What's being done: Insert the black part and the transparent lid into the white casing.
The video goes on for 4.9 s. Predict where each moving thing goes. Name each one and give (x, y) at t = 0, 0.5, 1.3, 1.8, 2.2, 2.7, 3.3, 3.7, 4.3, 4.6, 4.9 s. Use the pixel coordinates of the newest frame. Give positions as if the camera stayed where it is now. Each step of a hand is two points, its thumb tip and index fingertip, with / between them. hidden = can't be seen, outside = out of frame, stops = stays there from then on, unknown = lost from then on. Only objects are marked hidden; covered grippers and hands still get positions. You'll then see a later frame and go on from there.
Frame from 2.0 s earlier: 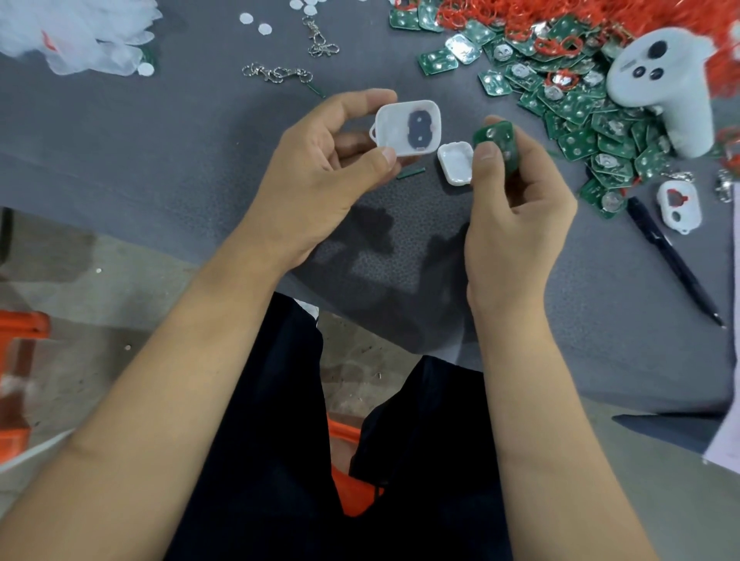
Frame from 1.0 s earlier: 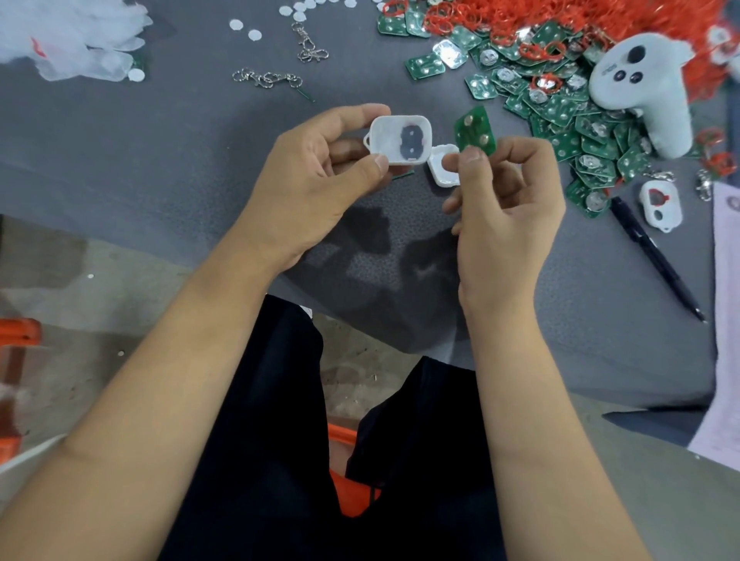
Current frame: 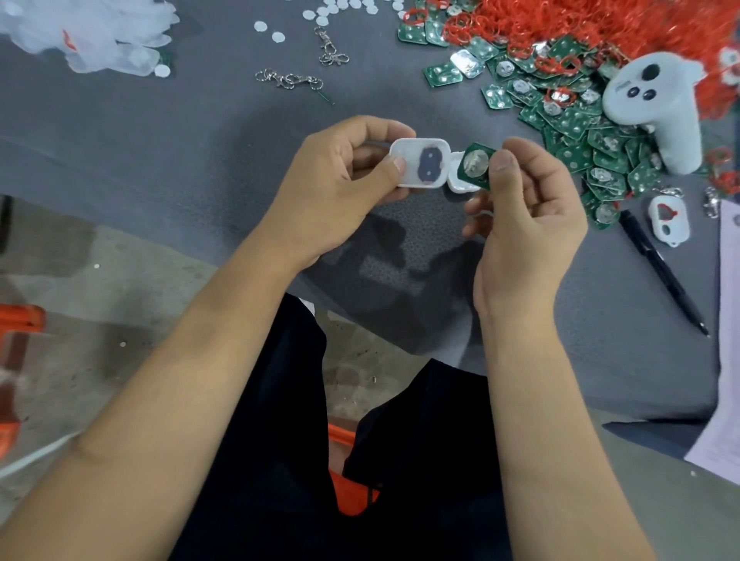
white casing with black insert: (420, 162) (405, 128) (409, 118) (424, 147) (427, 154) (429, 156) (429, 158) (428, 157) (423, 148) (430, 155) (434, 158)
green circuit board with coin battery: (480, 165) (487, 174) (483, 156) (446, 152) (433, 157) (432, 158) (431, 161) (429, 159) (425, 152) (431, 160) (435, 163)
left hand: (397, 165)/(409, 144) (372, 138)/(389, 111) (373, 129)/(386, 94) (390, 153)/(409, 133) (397, 156)/(416, 135) (403, 160)/(416, 137) (401, 156)/(414, 138) (400, 153)/(414, 135) (388, 150)/(407, 134) (399, 158)/(409, 148) (402, 165)/(410, 158)
right hand: (503, 160)/(507, 148) (507, 168)/(501, 152) (498, 161)/(499, 140) (467, 153)/(471, 144) (455, 155)/(458, 153) (454, 158)/(455, 154) (453, 157)/(455, 162) (450, 157)/(453, 168) (448, 159)/(452, 164) (424, 163)/(440, 169) (427, 164)/(443, 167)

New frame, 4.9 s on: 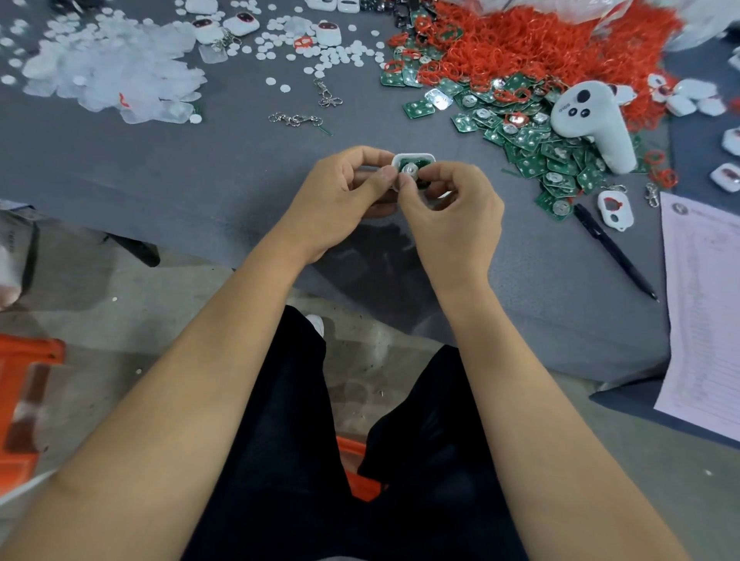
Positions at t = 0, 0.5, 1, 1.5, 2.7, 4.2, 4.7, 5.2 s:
green circuit board with coin battery: (414, 171) (417, 169) (411, 166) (417, 173) (422, 173) (442, 166) (432, 171) (413, 167)
right hand: (408, 172)/(421, 175) (410, 172)/(423, 176) (406, 170)/(425, 171) (411, 178)/(422, 183) (419, 184)/(420, 160) (447, 175)/(457, 165) (440, 175)/(441, 175) (415, 180)/(420, 165)

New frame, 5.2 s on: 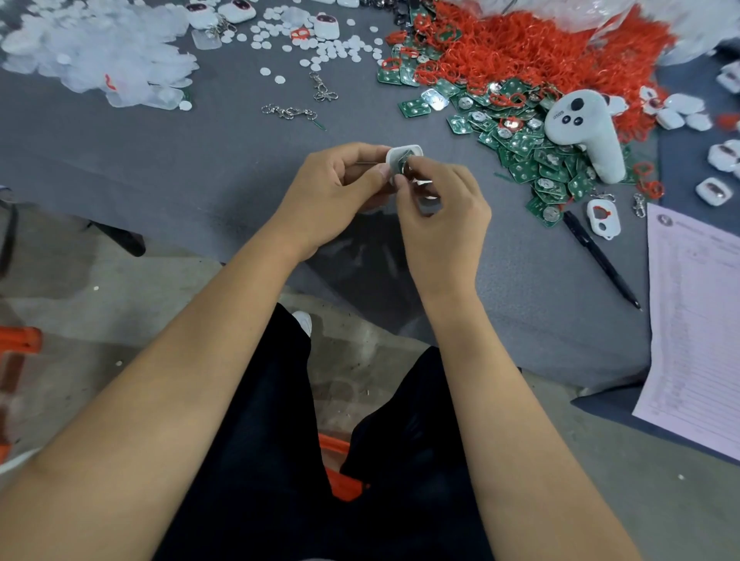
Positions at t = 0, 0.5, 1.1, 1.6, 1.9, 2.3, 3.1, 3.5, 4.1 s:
white casing with black insert: (405, 162) (407, 166) (404, 173) (405, 173) (405, 176) (402, 175) (407, 181) (403, 178) (403, 175)
green circuit board with coin battery: (406, 167) (412, 166) (408, 174) (409, 175) (413, 177) (461, 186) (454, 177) (450, 172) (406, 177)
right hand: (408, 180)/(413, 165) (405, 177)/(414, 151) (410, 174)/(413, 156) (404, 176)/(417, 159) (412, 175)/(424, 164) (489, 188)/(463, 189) (448, 165)/(427, 173) (455, 174)/(455, 170) (425, 179)/(415, 183)

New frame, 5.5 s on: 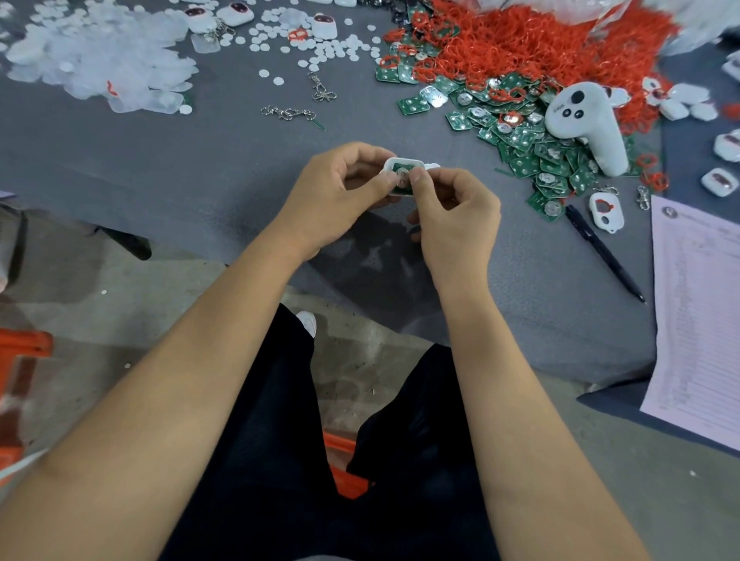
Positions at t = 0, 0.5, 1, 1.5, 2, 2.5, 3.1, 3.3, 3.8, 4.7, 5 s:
right hand: (420, 172)/(419, 179) (405, 179)/(413, 176) (405, 185)/(410, 183) (403, 186)/(412, 191) (403, 185)/(411, 188) (406, 186)/(412, 187) (406, 186)/(414, 190) (406, 186)/(416, 191) (405, 186)/(411, 182) (424, 180)/(420, 174) (429, 179)/(437, 169)

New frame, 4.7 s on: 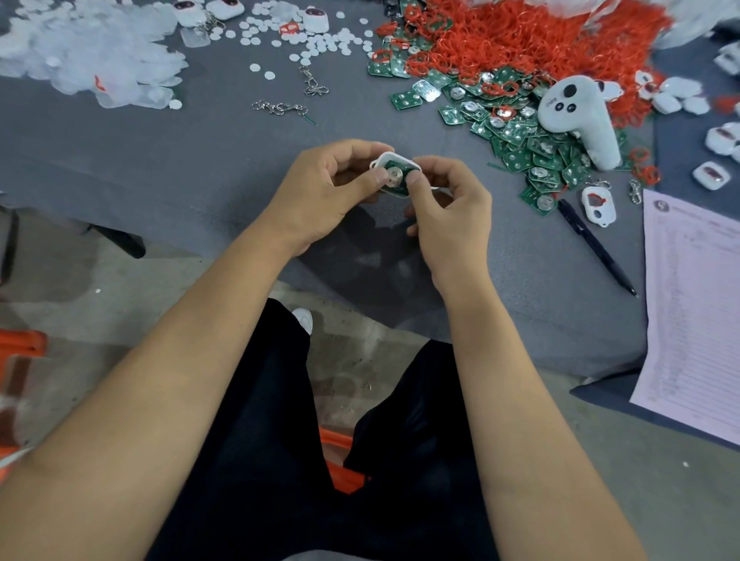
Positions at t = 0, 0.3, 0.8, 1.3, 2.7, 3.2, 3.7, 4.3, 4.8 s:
left hand: (380, 176)/(387, 156) (378, 179)/(386, 156) (367, 180)/(391, 159) (373, 181)/(393, 159) (370, 169)/(382, 157) (378, 165)/(388, 160) (380, 169)/(381, 179) (380, 170)/(387, 170) (373, 167)/(383, 167)
right hand: (416, 175)/(412, 169) (421, 174)/(429, 164) (397, 185)/(403, 168) (399, 185)/(406, 172) (404, 175)/(405, 166) (407, 177)/(402, 171) (400, 180)/(392, 189) (404, 181)/(399, 164) (454, 157)/(446, 161)

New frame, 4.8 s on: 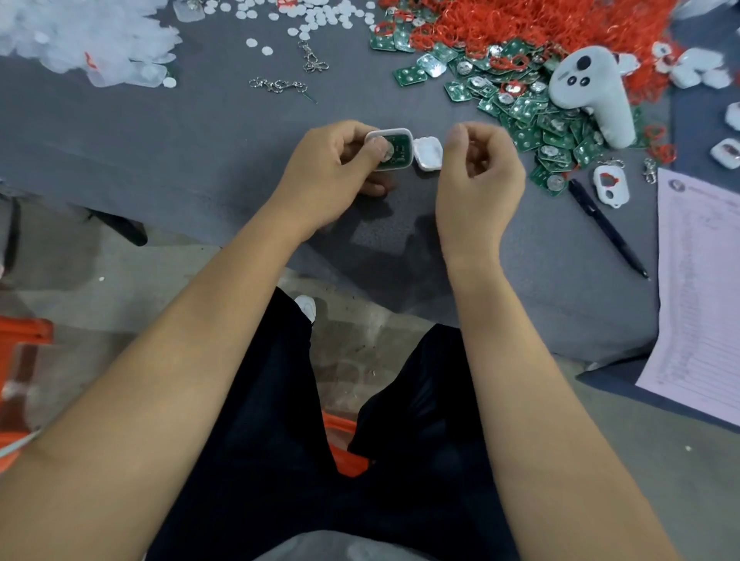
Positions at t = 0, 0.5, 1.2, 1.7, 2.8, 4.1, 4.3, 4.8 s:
white casing with black insert: (390, 149) (381, 142) (390, 158) (389, 156) (393, 144) (388, 133) (387, 133) (378, 141)
green circuit board with coin battery: (392, 149) (383, 142) (388, 158) (382, 156) hidden (392, 134) (390, 134) (380, 141)
white plastic lid: (428, 154) (426, 154) (412, 139) (404, 140) (396, 141) (447, 126) (450, 128) (448, 120)
left hand: (376, 146)/(386, 147) (366, 142)/(381, 135) (367, 145)/(397, 139) (367, 148)/(394, 143) (379, 165)/(389, 129) (371, 153)/(383, 119) (370, 153)/(382, 119) (378, 138)/(380, 127)
right hand: (461, 134)/(452, 139) (421, 155)/(442, 139) (405, 153)/(422, 130) (397, 163)/(411, 133) (396, 161)/(401, 121) (434, 150)/(453, 123) (442, 146)/(445, 132) (448, 137)/(439, 146)

